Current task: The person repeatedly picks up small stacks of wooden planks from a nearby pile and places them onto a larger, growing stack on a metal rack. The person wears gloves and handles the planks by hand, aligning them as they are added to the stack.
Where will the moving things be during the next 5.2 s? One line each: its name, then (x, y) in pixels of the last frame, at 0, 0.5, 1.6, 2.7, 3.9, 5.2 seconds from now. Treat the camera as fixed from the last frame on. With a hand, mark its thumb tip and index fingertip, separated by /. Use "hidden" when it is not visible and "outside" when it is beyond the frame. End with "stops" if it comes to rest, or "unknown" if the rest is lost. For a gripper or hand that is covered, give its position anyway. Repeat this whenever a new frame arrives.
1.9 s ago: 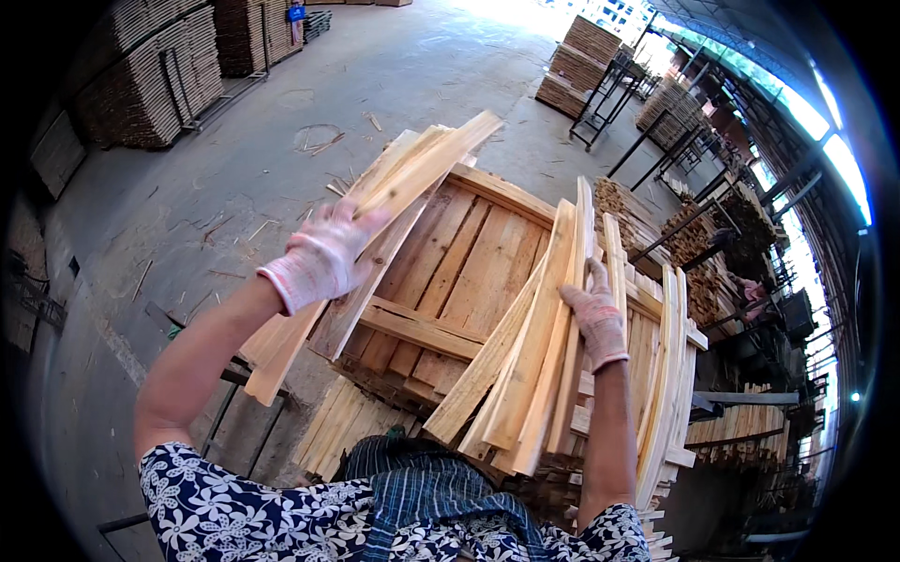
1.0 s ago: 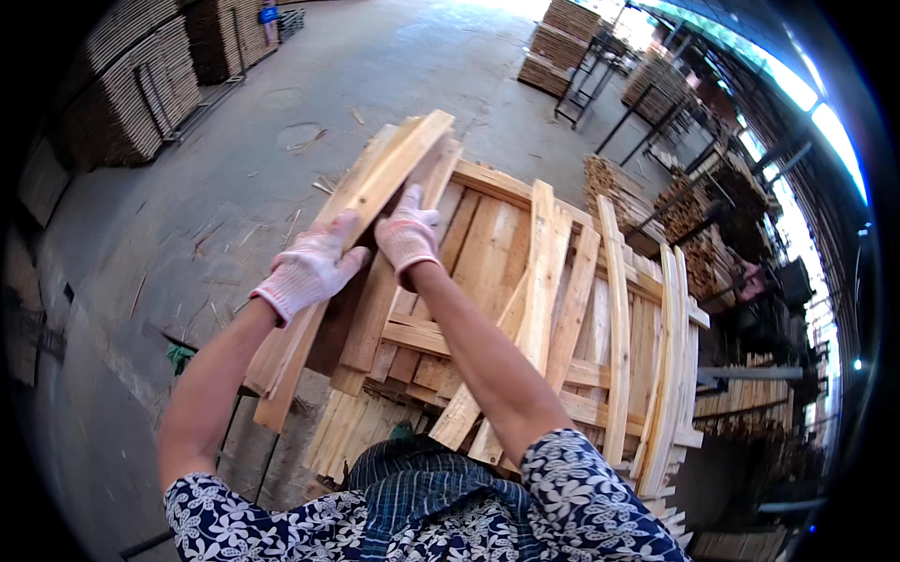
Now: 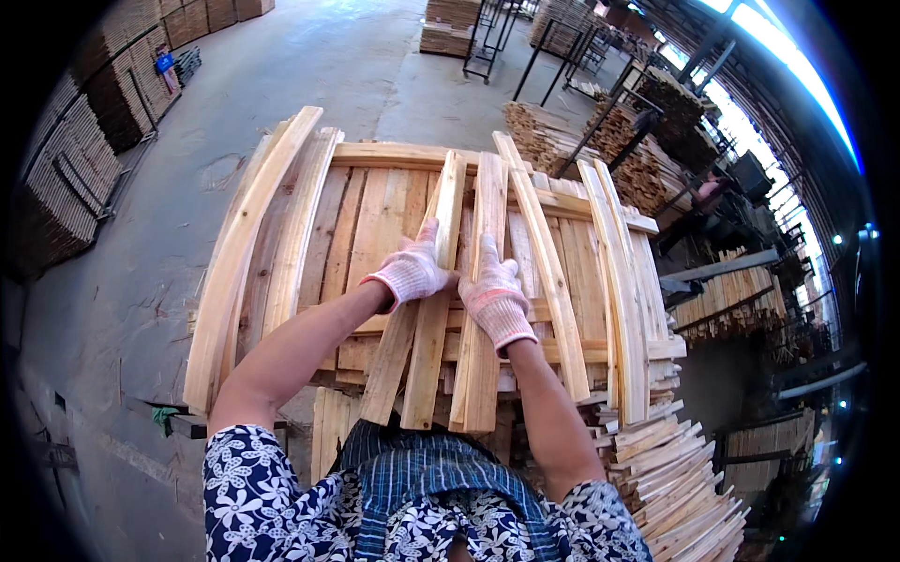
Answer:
bunch of narrow wooden slats: (236, 242) (236, 242) (248, 264) (258, 274) (227, 270) (227, 270)
small stack of tan wooden planks: (482, 288) (484, 292) (349, 246) (294, 266) (350, 266) (377, 276)
single pale wooden slat: (548, 260) (548, 260) (548, 260) (548, 260) (548, 260) (616, 256)
left hand: (449, 280)/(424, 221) (396, 225)/(356, 199) (241, 232)/(241, 240) (244, 228)/(243, 238) (309, 374)/(322, 334) (403, 203)/(423, 174)
right hand: (463, 284)/(492, 238) (470, 275)/(496, 227) (358, 226)/(378, 184) (291, 233)/(334, 175) (345, 243)/(373, 197) (592, 255)/(592, 223)

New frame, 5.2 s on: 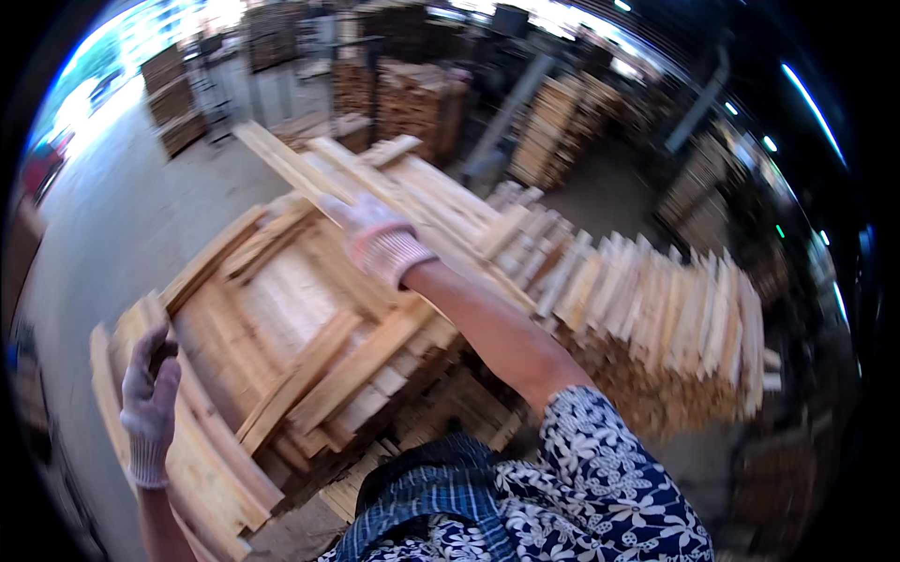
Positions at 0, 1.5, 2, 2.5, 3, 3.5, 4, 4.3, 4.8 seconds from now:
single pale wooden slat: (359, 218) hidden hidden hidden hidden (388, 242) stops
bundle of pale wooden planks: hidden (509, 272) (518, 260) (529, 264) (555, 291) (574, 291) (596, 184) (478, 207) (275, 324)
left hand: (168, 364)/(162, 328) (492, 284)/(470, 268) (504, 281)/(481, 274) (521, 289)/(495, 282) (566, 302)/(536, 315) (589, 319)/(562, 308) (624, 283)/(571, 229) (509, 260)/(431, 250) (268, 358)/(228, 366)
right hand: (351, 230)/(329, 204) (481, 316)/(483, 323) (516, 282)/(512, 299) (528, 290)/(517, 294) (570, 305)/(559, 311) (588, 306)/(578, 310) (623, 218)/(604, 196) (483, 187)/(448, 151) (269, 295)/(277, 259)

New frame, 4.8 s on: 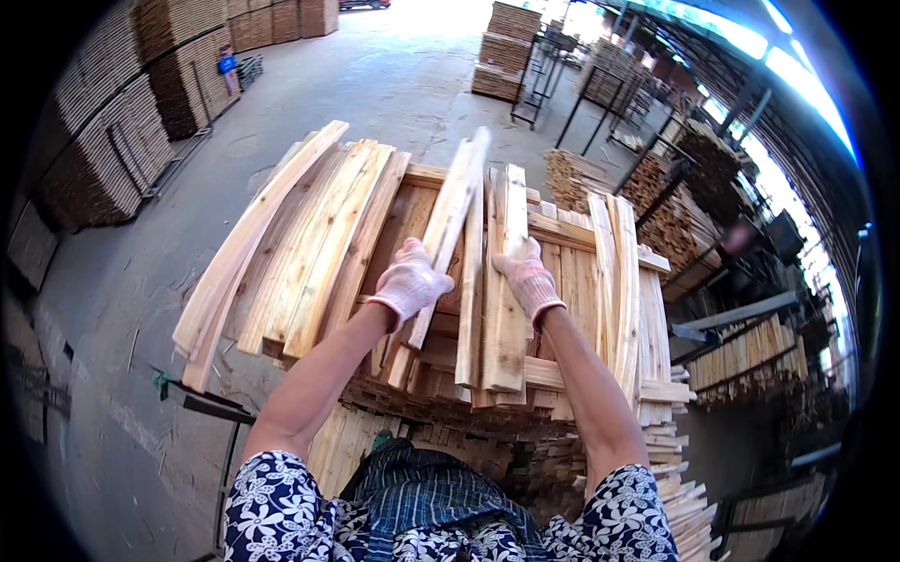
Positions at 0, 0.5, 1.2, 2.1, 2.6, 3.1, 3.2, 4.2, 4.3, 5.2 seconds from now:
bundle of pale wooden planks: (478, 274) (473, 279) (475, 279) (394, 260) (406, 267) (431, 240) stops
thick bundle of mixed wooden planks: (649, 390) (649, 390) (649, 390) (649, 390) (649, 390) (649, 390) (649, 390) (638, 381) (635, 389) (649, 411)
left hand: (448, 286)/(413, 256) (423, 276)/(406, 229) (457, 277)/(450, 259) (379, 251)/(362, 219) (381, 256)/(373, 218) (687, 368)/(689, 347) (715, 398)/(713, 384) (616, 361)/(611, 358) (598, 360)/(607, 363) (641, 406)/(621, 400)
right hand: (495, 254)/(520, 240) (494, 281)/(522, 245) (502, 278)/(523, 246) (424, 266)/(439, 234) (440, 265)/(441, 251) (701, 409)/(708, 401) (663, 442)/(664, 441) (614, 386)/(610, 403) (619, 388)/(612, 409) (628, 416)/(633, 429)

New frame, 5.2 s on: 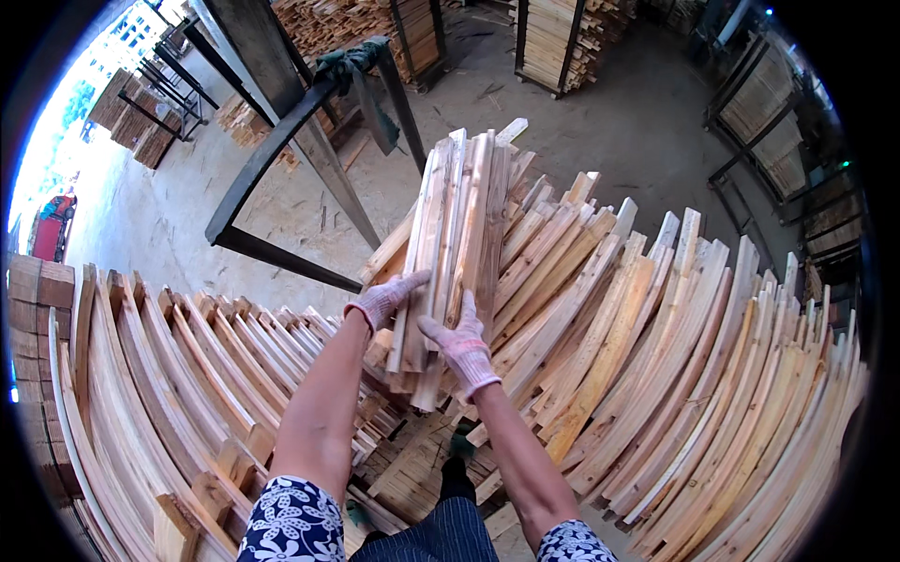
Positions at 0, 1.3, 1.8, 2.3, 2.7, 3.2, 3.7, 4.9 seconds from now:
thick bundle of mixed wooden planks: (450, 260) (552, 445) (541, 446) (513, 443) (542, 463) hidden hidden (132, 557)
left hand: (429, 272)/(416, 278) (519, 438)/(501, 428) (537, 429)/(530, 410) (509, 403)/(525, 403) (557, 493)/(530, 422) unknown
right hand: (417, 322)/(471, 294) (556, 515)/(579, 440) (568, 456)/(541, 460) (525, 426)/(511, 428) (565, 499)/(590, 442) unknown

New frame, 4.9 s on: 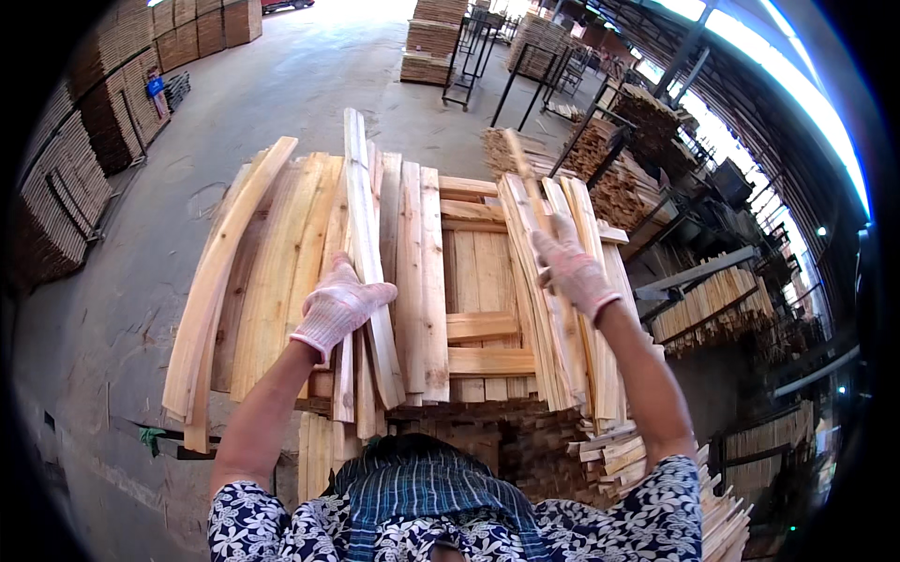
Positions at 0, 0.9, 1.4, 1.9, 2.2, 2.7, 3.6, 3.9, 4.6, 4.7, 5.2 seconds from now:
thick bundle of mixed wooden planks: (387, 281) (403, 278) (405, 270) (414, 266) (434, 264) (454, 278) stops
few whitish wooden planks: (366, 253) (367, 266) (365, 234) (367, 221) (386, 217) (460, 172) (565, 262) (520, 289) (535, 278) (548, 278) (530, 283)
left hand: (388, 293)/(347, 268) (370, 302)/(357, 250) (344, 298)/(347, 243) (348, 293)/(346, 240) (379, 299)/(361, 253) (443, 254)/(417, 172) (546, 317)/(528, 273) (461, 333)/(451, 287) (505, 426)/(522, 364) (507, 419)/(528, 365) (515, 395)/(528, 362)
right hand: (534, 244)/(545, 236) (533, 281)/(530, 264) (450, 253)/(477, 244) (459, 225)/(468, 231) (452, 244)/(465, 248) (428, 191)/(477, 166) (576, 230)/(559, 214) (517, 250)/(512, 246) (516, 252)/(530, 226) (527, 252)/(540, 227) (517, 254)/(524, 235)

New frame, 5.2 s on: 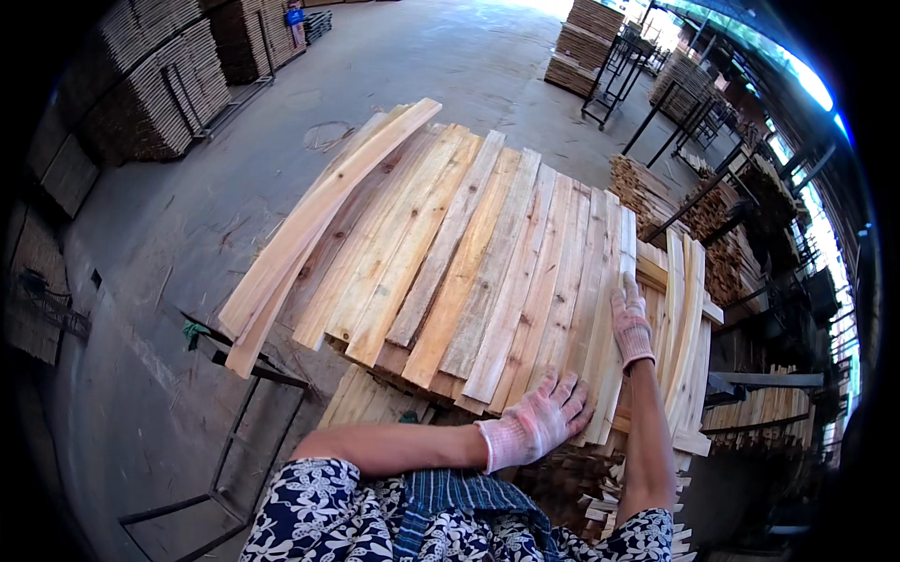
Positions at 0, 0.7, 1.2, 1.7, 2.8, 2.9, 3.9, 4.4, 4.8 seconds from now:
bunch of narrow wooden slats: (312, 218) (341, 211) (469, 238) (581, 306) (303, 411) (315, 412) (341, 393) (341, 379) (345, 385)
few whitish wooden planks: (616, 323) (613, 329) (610, 346) (610, 346) (610, 346) (610, 346) hidden hidden hidden
narrow tan wooden slat: hidden hidden hidden (606, 306) (487, 206) (488, 207) (499, 124) (495, 129) (503, 130)
left hand: (564, 430)/(590, 403) (369, 183)/(361, 150) (490, 175)/(492, 188) (560, 226)/(557, 229) (292, 390)/(304, 384) (304, 394)/(315, 388) (418, 415)/(432, 415) (419, 401)/(430, 397) (420, 412)/(430, 411)
right hand: (615, 290)/(627, 274) (616, 295)/(629, 270) (670, 335)/(687, 335) (605, 272)/(606, 254) (516, 230)/(502, 192) (512, 228)/(499, 189) (501, 138)/(496, 112) (501, 145)/(491, 122) (502, 142)/(497, 120)

